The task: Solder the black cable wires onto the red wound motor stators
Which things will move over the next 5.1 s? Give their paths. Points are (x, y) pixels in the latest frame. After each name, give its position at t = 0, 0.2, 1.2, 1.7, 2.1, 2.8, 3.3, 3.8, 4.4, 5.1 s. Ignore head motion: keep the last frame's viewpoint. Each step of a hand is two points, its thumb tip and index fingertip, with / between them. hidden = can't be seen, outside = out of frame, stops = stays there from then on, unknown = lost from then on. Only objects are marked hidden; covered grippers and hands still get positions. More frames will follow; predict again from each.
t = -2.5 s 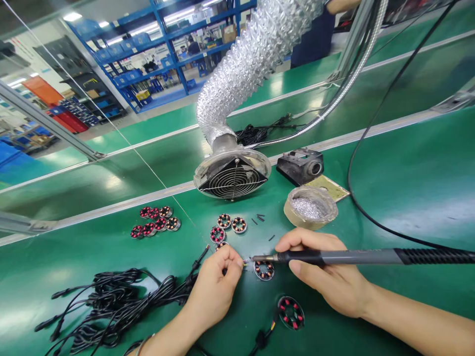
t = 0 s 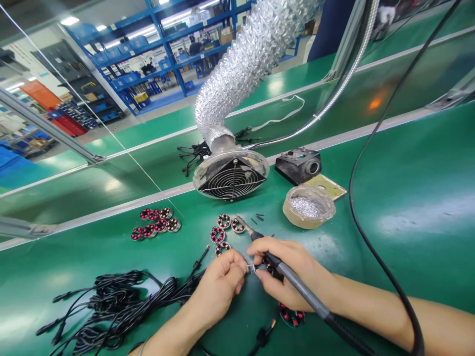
grey soldering iron: (295, 282) (290, 282) (355, 277) (358, 279) (360, 282) (296, 292) (297, 287) (296, 291) (295, 290) (356, 270)
thin silver solder wire: (152, 181) (150, 181) (152, 184) (151, 185) (150, 184) (135, 167) (141, 174) (141, 174) (145, 183) (147, 186)
red wound motor stator: (270, 267) (268, 265) (262, 266) (262, 266) (262, 266) (259, 268) (257, 269) hidden hidden (261, 265)
left hand: (254, 257)/(242, 272) (253, 258)/(243, 272) (253, 256)/(242, 275) (252, 257)/(243, 276) (253, 258)/(242, 277) (250, 263)/(247, 290) (247, 267)/(246, 283) (252, 262)/(247, 285) (250, 260)/(243, 279) (250, 262)/(242, 280)
right hand: (264, 266)/(249, 260) (263, 263)/(247, 259) (299, 275)/(284, 275) (300, 275)/(289, 277) (300, 273)/(286, 273) (259, 265)/(247, 274) (265, 264)/(250, 267) (261, 271)/(245, 268) (264, 265)/(246, 261) (303, 271)/(289, 273)

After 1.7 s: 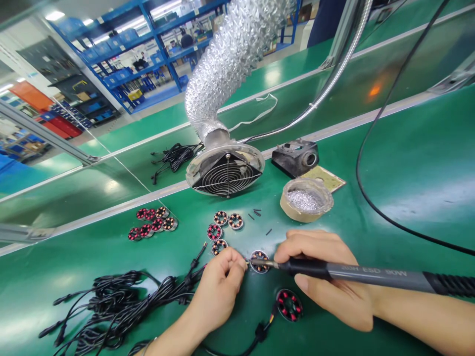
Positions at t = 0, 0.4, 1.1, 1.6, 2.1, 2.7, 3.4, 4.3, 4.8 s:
grey soldering iron: (356, 274) (358, 277) (292, 288) (293, 284) (293, 287) (292, 286) (354, 264) (362, 278) (441, 254)
thin silver solder wire: (142, 184) (141, 183) (124, 166) (131, 173) (131, 173) (136, 183) (138, 186) (139, 186) (135, 182)
left hand: (249, 254)/(240, 272) (250, 254)/(240, 273) (247, 260)/(245, 286) (244, 263)/(244, 280) (249, 259)/(245, 281) (247, 256)/(240, 275) stops
right hand: (297, 270)/(285, 273) (296, 269)/(282, 270) (255, 262)/(243, 271) (262, 261)/(245, 265) (258, 267)/(241, 266) (261, 261)/(242, 259) (300, 266)/(285, 269) (304, 270)/(290, 278) (353, 224)/(332, 201)

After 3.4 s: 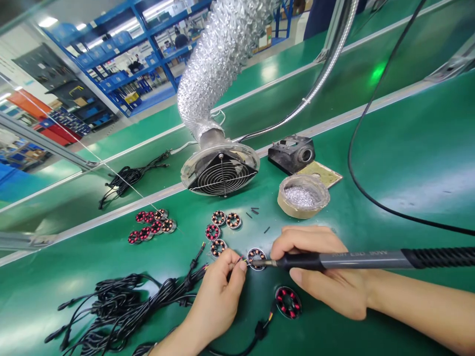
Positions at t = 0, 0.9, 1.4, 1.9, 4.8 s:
grey soldering iron: (347, 260) (355, 274) (429, 248) (280, 269) hidden
thin silver solder wire: (134, 190) (134, 190) (130, 186) (141, 177) (60, 227)
left hand: (245, 257)/(238, 276) (243, 259)/(238, 278) (243, 256)/(240, 278) (241, 266)/(242, 269) outside
right hand: (295, 264)/(280, 267) (298, 268)/(284, 276) (344, 220)/(323, 198) (262, 266)/(253, 267) unknown

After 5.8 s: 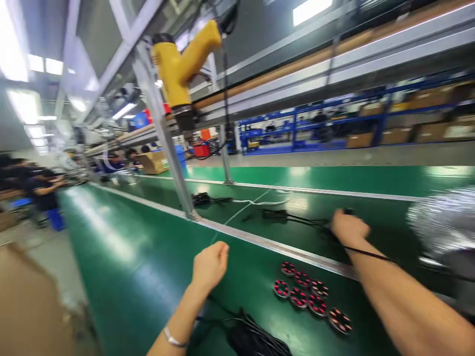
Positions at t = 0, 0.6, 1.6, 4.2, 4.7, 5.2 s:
grey soldering iron: (347, 216) outside hidden hidden hidden hidden
thin silver solder wire: (241, 211) (278, 225) outside (396, 257) (405, 287) outside
black cable: (297, 219) (417, 280) stops
bunch of red wound stators: (308, 295) (308, 295) outside outside stops
left hand: (226, 247)/(230, 253) (267, 275)/(263, 276) outside unknown
right hand: (320, 209)/(323, 203) outside unknown

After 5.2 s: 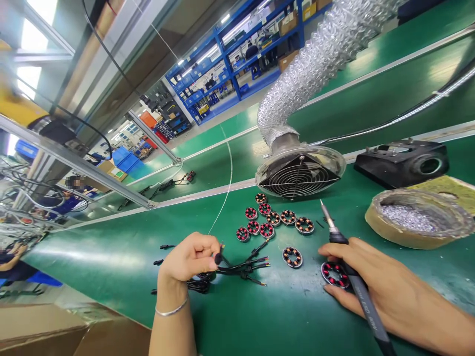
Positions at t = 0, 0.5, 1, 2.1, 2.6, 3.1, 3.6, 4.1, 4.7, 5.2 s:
grey soldering iron: (360, 291) (384, 312) (390, 318) (361, 307) (370, 302) (371, 309) (410, 300) outside (471, 292) outside
thin silver solder wire: (230, 183) (253, 167) (224, 161) (228, 169) (223, 172) (220, 173) (231, 168) (235, 170) (237, 173) (238, 173)
black cable: (218, 258) (315, 286) (322, 286) (312, 274) (311, 280) (301, 285) (292, 259) stops
left hand: (221, 266)/(209, 267) (304, 284)/(302, 291) (326, 271)/(316, 293) (308, 259)/(309, 279) (310, 283)/(314, 294) (320, 281)/(317, 298) (302, 256)/(301, 267) (303, 258)/(305, 269) stops
right hand: (332, 274)/(319, 254) (344, 280)/(335, 273) (348, 290)/(338, 276) (334, 280)/(326, 275) (338, 272)/(323, 272) (336, 280)/(324, 284) (352, 260)/(331, 241) (372, 260)/(360, 259) (367, 266)/(356, 267) (378, 274)/(364, 270)

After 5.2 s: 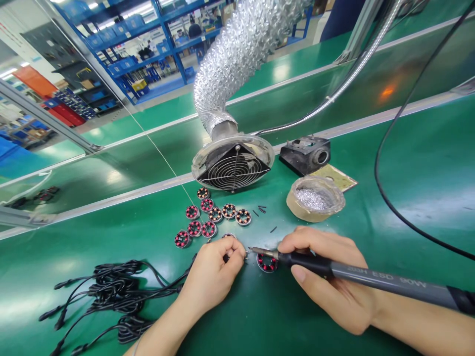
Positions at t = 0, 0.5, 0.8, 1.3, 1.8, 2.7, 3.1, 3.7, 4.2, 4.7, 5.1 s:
grey soldering iron: (356, 276) (353, 287) (357, 286) (330, 287) (308, 294) (297, 282) (378, 283) (373, 283) (379, 287) (335, 290) (305, 304)
thin silver solder wire: (169, 166) (170, 167) (170, 167) (165, 166) (149, 177) (140, 172) stops
black cable: (233, 257) (233, 258) (233, 257) (235, 262) (239, 269) (242, 262) (242, 262) (243, 264) (244, 263) (243, 263) (243, 270)
left hand: (241, 250)/(243, 264) (241, 251)/(242, 264) (241, 251)/(242, 264) (244, 252)/(242, 269) (248, 262)/(245, 280) (250, 251)/(241, 270) (252, 254)/(243, 272) (252, 255)/(243, 272) (254, 254)/(244, 272) (248, 254)/(242, 277) (249, 260)/(246, 284)
right hand: (296, 260)/(286, 261) (294, 269)/(280, 266) (297, 268)/(283, 266) (277, 249)/(261, 239) (265, 262)/(251, 266) (265, 256)/(250, 250) (301, 264)/(278, 252) (308, 275)/(293, 279) (309, 274)/(295, 279) (278, 256)/(260, 244) (268, 263)/(249, 269)

